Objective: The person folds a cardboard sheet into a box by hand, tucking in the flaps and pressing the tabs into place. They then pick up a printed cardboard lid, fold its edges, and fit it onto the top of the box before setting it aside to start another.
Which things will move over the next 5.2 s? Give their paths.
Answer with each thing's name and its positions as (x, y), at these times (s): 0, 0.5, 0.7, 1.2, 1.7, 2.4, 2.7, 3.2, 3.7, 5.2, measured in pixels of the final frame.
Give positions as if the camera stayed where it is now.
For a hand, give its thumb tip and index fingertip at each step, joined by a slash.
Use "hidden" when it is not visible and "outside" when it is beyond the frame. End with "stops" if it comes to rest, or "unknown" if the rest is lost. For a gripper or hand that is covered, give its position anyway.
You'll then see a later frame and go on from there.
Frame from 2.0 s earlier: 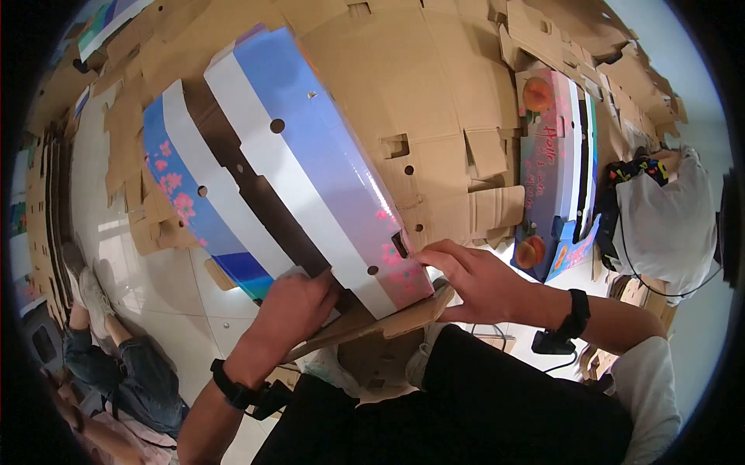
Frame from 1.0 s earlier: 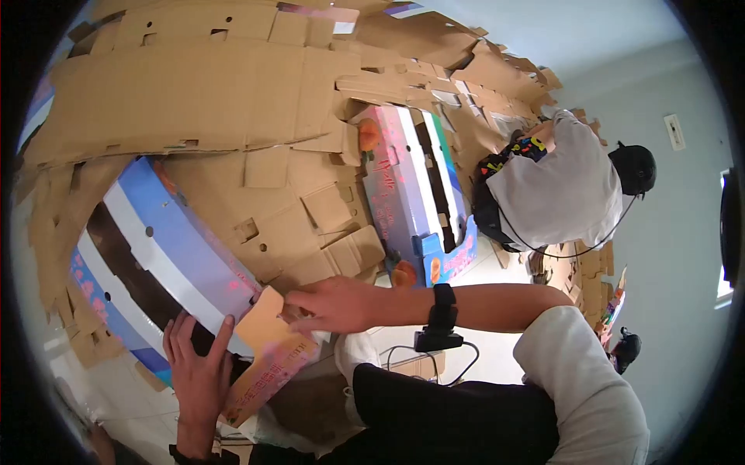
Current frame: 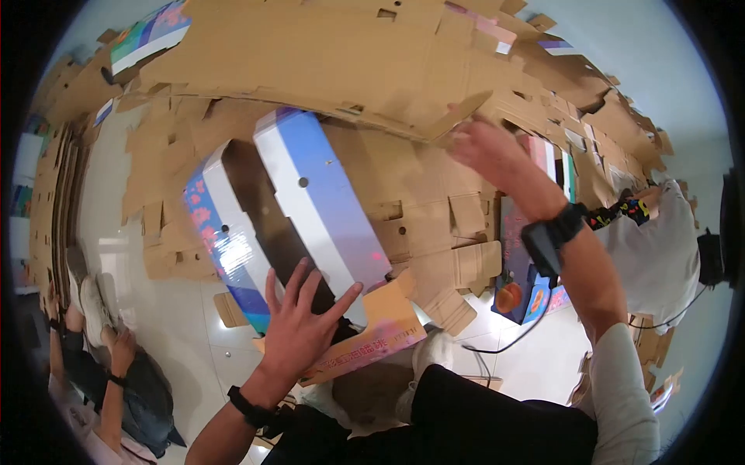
blue and white printed peach box: (289, 232) (286, 237) (284, 238) (297, 258) (300, 273) (298, 278) (300, 281) stops
flat die-cut cardboard sheet: (326, 58) (288, 82) (273, 84) (345, 86) (318, 166) stops
left hand: (330, 318)/(358, 288) (328, 317)/(356, 285) (323, 318)/(355, 286) (326, 320)/(349, 288) (317, 332)/(333, 304) (266, 352)/(261, 348) (276, 362)/(267, 355) (277, 358)/(261, 348) (280, 349)/(265, 354) (263, 332)/(248, 317)
right hand: (453, 123)/(446, 109) (336, 126)/(350, 122) (354, 139)/(354, 107) (506, 161)/(480, 130) (414, 309)/(418, 298) (394, 321)/(377, 311) (389, 317)/(381, 309) (383, 314)/(383, 308) (376, 310)/(380, 303) (387, 310)/(387, 306)

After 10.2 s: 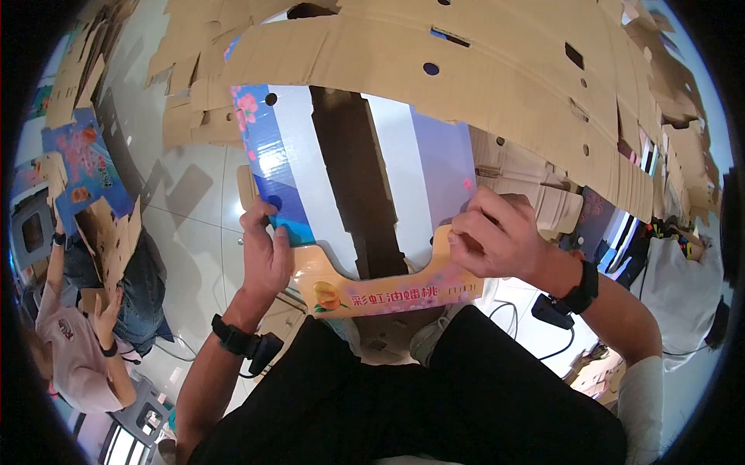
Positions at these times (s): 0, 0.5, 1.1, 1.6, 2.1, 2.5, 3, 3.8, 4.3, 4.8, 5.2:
blue and white printed peach box: (355, 179) (355, 179) (362, 183) (361, 186) (371, 221) (371, 215) (371, 222) stops
left hand: (278, 229)/(270, 207) (277, 230)/(270, 206) (277, 228)/(283, 205) (299, 213)/(259, 183) (321, 249)/(294, 204) (313, 250)/(299, 229) (309, 249)/(295, 251) (317, 246)/(300, 246) (319, 246)/(306, 244) stops
right hand: (458, 230)/(464, 227) (458, 231)/(467, 229) (462, 232)/(469, 211) (460, 233)/(473, 165) (474, 246)/(476, 206) (500, 196)/(492, 168) (486, 264)/(491, 236) (483, 283)/(486, 256) (484, 284)/(479, 248) (485, 269)/(479, 233) (483, 266)/(477, 230)

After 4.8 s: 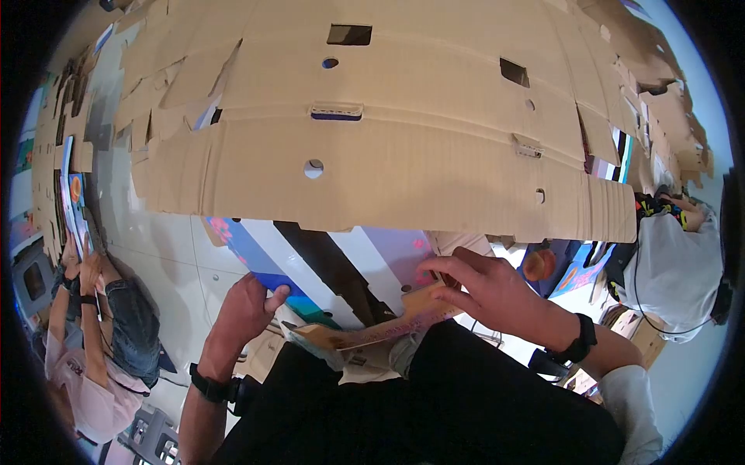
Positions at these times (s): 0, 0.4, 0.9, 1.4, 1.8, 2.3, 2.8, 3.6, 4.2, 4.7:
blue and white printed peach box: (328, 270) (325, 268) (329, 270) (329, 270) (331, 274) (329, 270) (326, 268) (331, 272) (335, 303) (262, 320)
left hand: (288, 287)/(277, 284) (288, 285)/(277, 283) (290, 285)/(279, 283) (292, 287)/(280, 280) (291, 290)/(280, 280) (290, 290)/(282, 280) (292, 293)/(283, 277) (292, 290)/(289, 277) (265, 333)/(272, 306) (194, 336)/(208, 322)
right hand: (438, 298)/(427, 264) (437, 294)/(425, 262) (434, 287)/(425, 261) (436, 289)/(428, 261) (435, 292)/(429, 263) (434, 291)/(427, 261) (434, 292)/(428, 262) (434, 288)/(435, 239) (458, 335)/(451, 266) (393, 402)/(300, 314)

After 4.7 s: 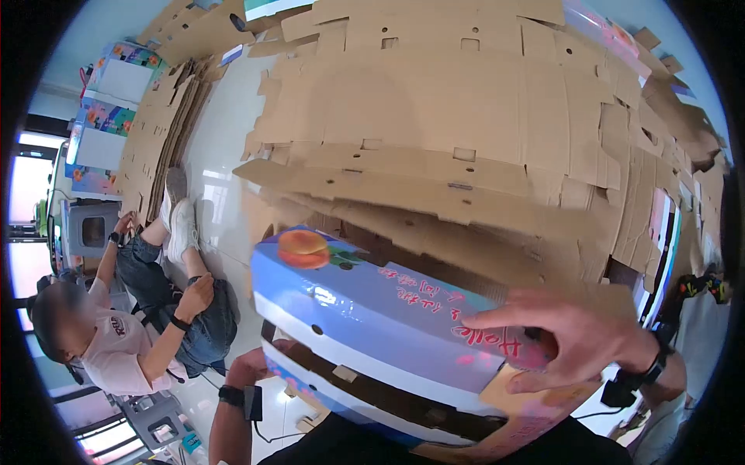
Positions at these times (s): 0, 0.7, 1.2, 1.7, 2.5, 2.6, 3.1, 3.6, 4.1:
blue and white printed peach box: (384, 343) (487, 276) (470, 293) (515, 291) (517, 278) (523, 282) (528, 292) (540, 294) (531, 305)
left hand: (284, 347)/(299, 340) (282, 266)/(331, 261) (332, 206)/(366, 190) (431, 184)/(421, 156) (467, 166)/(454, 169) (477, 169)/(463, 168) (484, 187)/(470, 149) (496, 196)/(481, 155) (439, 181)/(446, 150)
right hand: (511, 391)/(469, 323) (607, 272)/(586, 221) (538, 371)/(529, 335) (587, 193)/(565, 197) (626, 182)/(597, 169) (615, 179)/(591, 167) (604, 177)/(600, 155) (613, 189)/(614, 165) (617, 223)/(611, 198)

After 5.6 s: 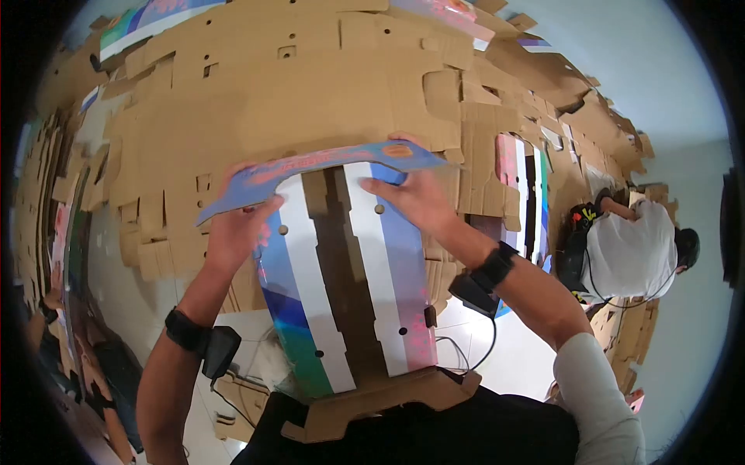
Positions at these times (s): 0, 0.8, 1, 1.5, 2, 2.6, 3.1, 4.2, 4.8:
blue and white printed peach box: (347, 279) (344, 292) (340, 290) (339, 288) (338, 285) (315, 219) (320, 208) (315, 201) (317, 217)
left hand: (278, 207)/(258, 171) (268, 279)/(255, 225) (266, 288)/(265, 241) (270, 276)/(246, 236) (267, 280)/(244, 239) (234, 237)/(248, 202) (252, 337)/(237, 299) (235, 289)/(239, 276) (266, 316)/(259, 307)
right hand: (365, 189)/(387, 148) (410, 229)/(418, 243) (410, 230)/(414, 239) (407, 219)/(410, 197) (399, 234)/(408, 206) (408, 181)/(397, 148) (401, 335)/(406, 288) (396, 266)/(397, 243) (410, 259)/(411, 249)

